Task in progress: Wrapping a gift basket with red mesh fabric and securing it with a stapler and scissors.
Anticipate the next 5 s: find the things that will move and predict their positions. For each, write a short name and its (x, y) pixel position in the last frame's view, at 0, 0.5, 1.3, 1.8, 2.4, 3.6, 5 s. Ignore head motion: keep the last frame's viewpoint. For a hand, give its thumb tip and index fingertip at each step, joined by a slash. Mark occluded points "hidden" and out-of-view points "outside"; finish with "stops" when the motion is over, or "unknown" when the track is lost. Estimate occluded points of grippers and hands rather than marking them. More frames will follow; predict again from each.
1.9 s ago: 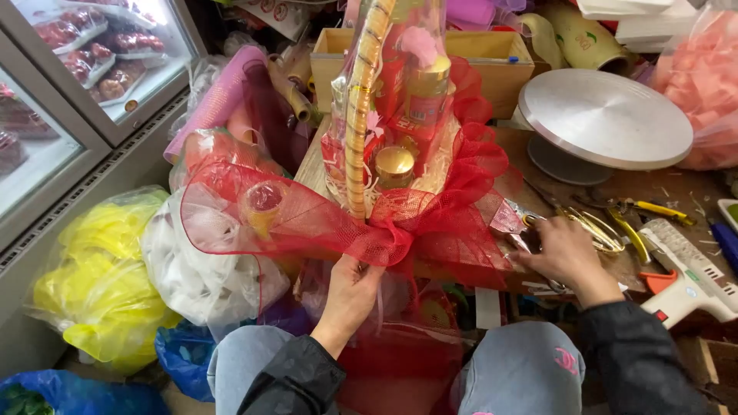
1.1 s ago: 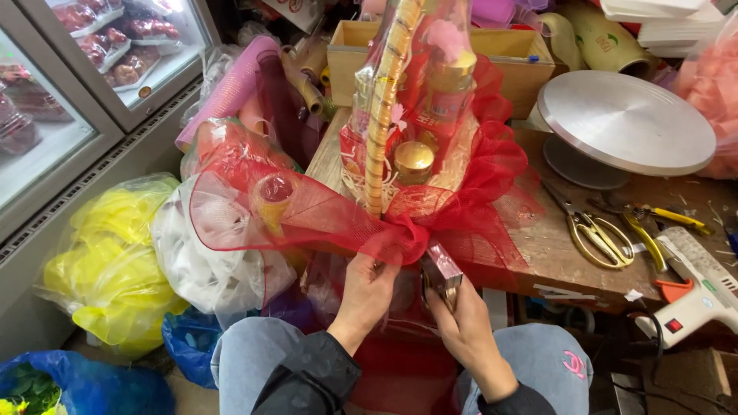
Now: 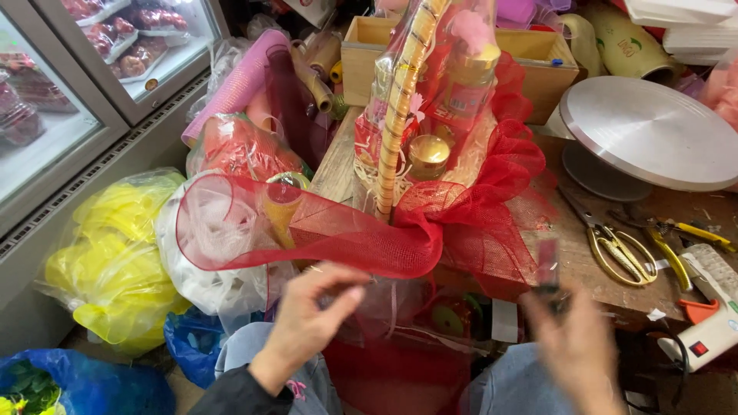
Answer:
cellophane-wrapped gift basket: (427, 115) (429, 111) (434, 144) stops
red mesh fabric ruffle: (386, 236) (393, 239) (411, 328) (397, 295) (383, 271) stops
metal staple gun: (549, 279) (582, 260) stops
left hand: (361, 290)/(367, 277) (324, 102)/(338, 141) (172, 322)/(190, 263) (234, 339)/(248, 329) (246, 334)/(240, 328) (308, 337)/(307, 325) (336, 323)/(348, 317)
right hand: (532, 304)/(547, 298) (484, 206)/(479, 187) (507, 335)/(520, 315) (282, 398)/(262, 380) (307, 367)/(292, 340) (446, 356)/(455, 314) (368, 324)/(377, 282)

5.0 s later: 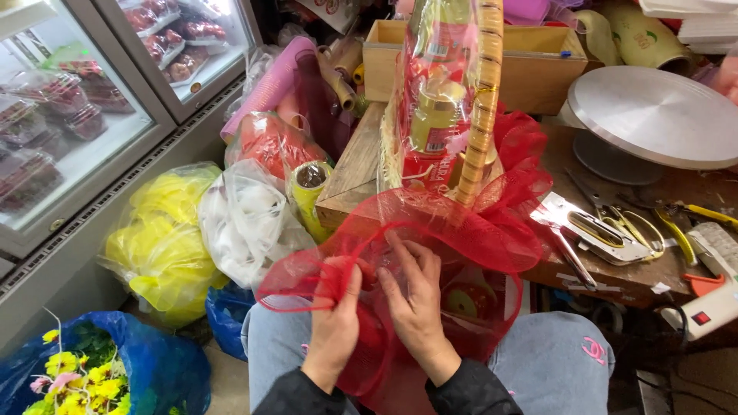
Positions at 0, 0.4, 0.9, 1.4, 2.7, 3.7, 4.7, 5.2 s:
red mesh fabric ruffle: (398, 248) (404, 248) (409, 259) (431, 261) (441, 239) (453, 233) (455, 238) (455, 243)
metal staple gun: (586, 234) (586, 234) (586, 234) (586, 234) (586, 234) (478, 288) (528, 276) (586, 197)
left hand: (356, 270)/(365, 267) (364, 262)/(359, 255) (379, 277)/(381, 264) (428, 269)/(434, 260) (441, 241)/(427, 233) (434, 232)/(417, 238) (433, 242)/(422, 232) (373, 214)/(373, 212)
right hand: (382, 271)/(390, 236) (395, 276)/(401, 243) (426, 281)/(427, 237) (430, 275)/(427, 254) (508, 273)/(504, 248) (463, 317)/(476, 300) (501, 297)/(515, 282) (557, 206)/(602, 212)

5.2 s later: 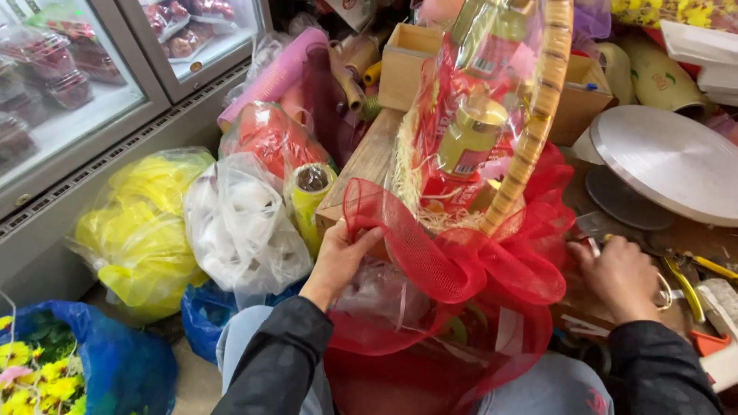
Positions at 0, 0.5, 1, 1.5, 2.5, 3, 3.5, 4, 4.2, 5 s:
red mesh fabric ruffle: (455, 265) (480, 272) (497, 263) (508, 249) (513, 249) (514, 244) (520, 249) (519, 249) stops
metal staple gun: (600, 236) (608, 259) (608, 259) (608, 259) (608, 259) (608, 259) (597, 256) (615, 264) (543, 321) (486, 290)
left hand: (381, 231)/(381, 229) (408, 240)/(405, 240) (422, 262)/(419, 257) (449, 294)/(450, 282) (473, 301)/(481, 252) (473, 298)/(482, 255) (469, 296)/(487, 250) (473, 293)/(487, 247) (469, 296)/(490, 249) (465, 301)/(483, 247)
right hand: (568, 242)/(613, 253) (551, 177)/(540, 174) (560, 320)/(552, 316) (470, 288)/(463, 249) (484, 253)/(497, 243) (486, 248)/(496, 239) (586, 270)/(620, 264) (636, 295)/(609, 275) (523, 370)/(525, 329) (460, 296)/(466, 302)

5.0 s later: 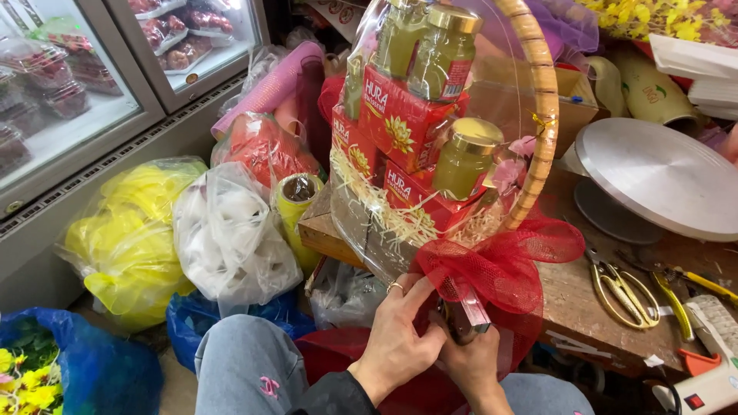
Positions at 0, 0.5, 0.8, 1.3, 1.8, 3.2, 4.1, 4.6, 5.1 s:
red mesh fabric ruffle: (484, 271) (485, 270) (487, 269) (485, 276) (485, 276) (427, 290) (417, 289) (424, 288) (419, 292)
metal staple gun: (464, 311) (440, 321) (423, 301) (449, 335) (590, 278) (583, 296) stops
left hand: (430, 326)/(450, 269) (420, 330)/(433, 270) (404, 318)/(402, 266) (383, 309)/(380, 278) (370, 262)/(380, 272) (376, 356)/(385, 322) (402, 377)/(404, 354) (419, 340)/(417, 318) (414, 328)/(409, 310)
right hand: (435, 317)/(442, 324) (433, 345)/(442, 319) (415, 323)/(439, 284) (432, 357)/(448, 338) (569, 285)/(621, 294) (392, 345)/(388, 330) (437, 344)/(429, 332) (417, 357)/(412, 338) (431, 360)/(433, 347)

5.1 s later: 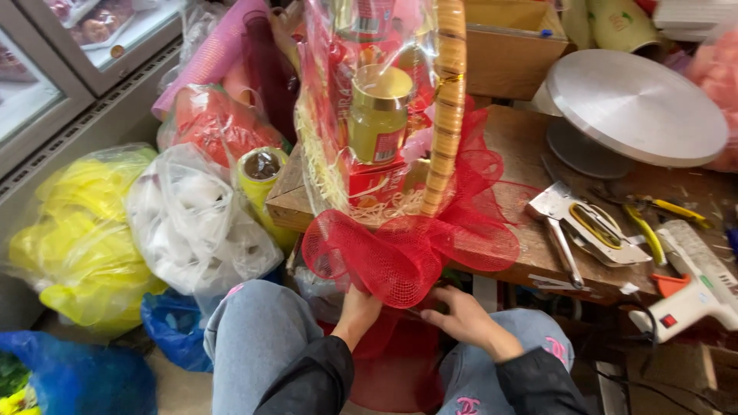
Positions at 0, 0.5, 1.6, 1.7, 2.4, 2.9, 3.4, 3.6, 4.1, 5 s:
red mesh fabric ruffle: (404, 251) (390, 247) (412, 241) (413, 238) (419, 244) (421, 244) (424, 239) (425, 237) (428, 235) (439, 228)
gold-handled scissors: (598, 224) (598, 224) (613, 341) (560, 376) (455, 316) (463, 317) (447, 321) (447, 318) (421, 324) (588, 334)
left hand: (402, 287)/(396, 270) (396, 286)/(395, 284) (402, 286)/(396, 275) (402, 285)/(395, 268) (398, 294)/(393, 276) (404, 302)/(396, 279) (407, 311)/(403, 297) (402, 309)/(398, 304) (394, 318)/(396, 304) (285, 290)/(286, 293)
right hand: (423, 313)/(423, 301) (642, 220)/(634, 212) (609, 358)/(606, 322) (566, 391)/(561, 347) (488, 343)/(489, 282) (489, 348)/(485, 285) (472, 352)/(471, 298) (467, 343)/(470, 299) (447, 348)/(441, 305) (604, 351)/(612, 351)

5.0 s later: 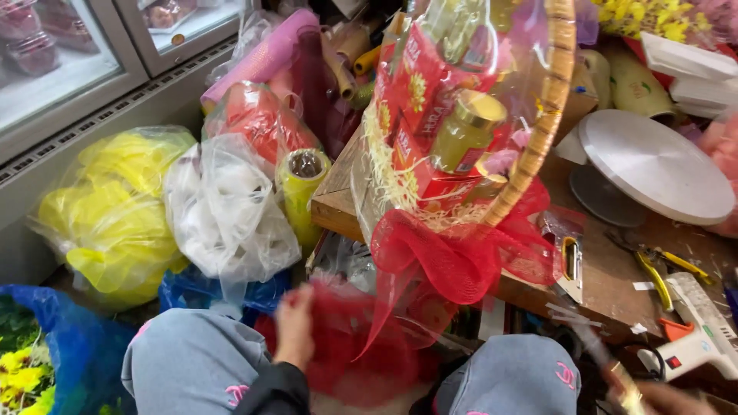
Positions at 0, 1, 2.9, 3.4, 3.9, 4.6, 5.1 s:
cellophane-wrapped gift basket: (464, 127) (457, 109) (474, 117) stops
red mesh fabric ruffle: (461, 251) (454, 266) (517, 236) stops
length of red mesh fabric: (352, 340) (279, 284) (281, 302) (308, 285) (284, 327) (270, 330) (278, 346)
gold-handled scissors: (605, 363) (614, 246) hidden hidden hidden hidden hidden
left hand: (306, 289)/(306, 293) (395, 263)/(370, 210) (167, 351)/(171, 353) (278, 294)/(282, 245) (197, 331)/(214, 331) (223, 355)/(214, 330) outside
right hand: (613, 386)/(619, 386) (537, 187)/(510, 191) (267, 379)/(271, 378) (433, 268)/(385, 257) (315, 393)/(320, 368) (297, 330)/(304, 318) (288, 369)/(299, 334)

